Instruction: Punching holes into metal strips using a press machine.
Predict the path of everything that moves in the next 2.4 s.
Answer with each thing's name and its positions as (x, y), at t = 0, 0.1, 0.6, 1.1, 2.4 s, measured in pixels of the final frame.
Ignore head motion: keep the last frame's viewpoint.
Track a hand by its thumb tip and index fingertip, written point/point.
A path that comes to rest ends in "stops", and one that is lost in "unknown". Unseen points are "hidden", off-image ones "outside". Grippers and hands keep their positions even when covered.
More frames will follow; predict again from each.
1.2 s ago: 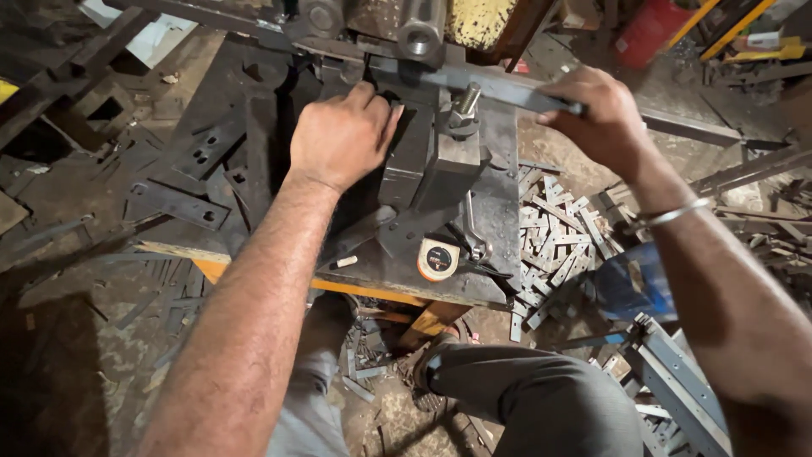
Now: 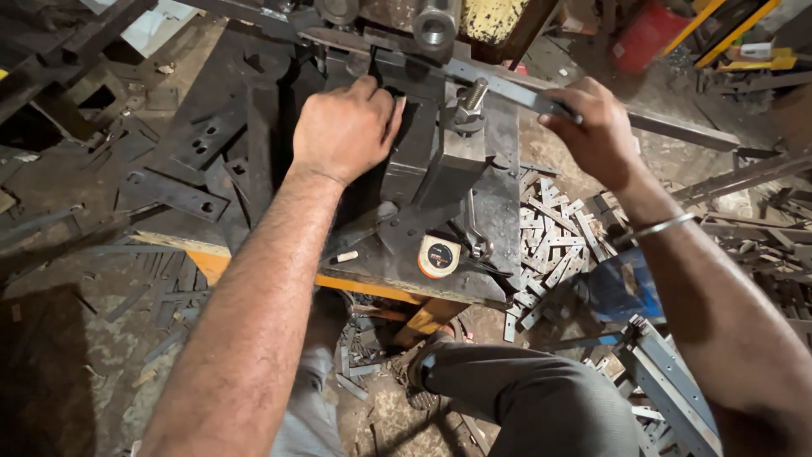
long flat grey metal strip: (505, 89) (505, 88) (527, 104) (562, 107) (553, 130)
right hand: (543, 121)/(547, 99) (542, 119)/(545, 97) (556, 126)/(558, 101) (584, 133)/(590, 109) (600, 169)/(606, 148)

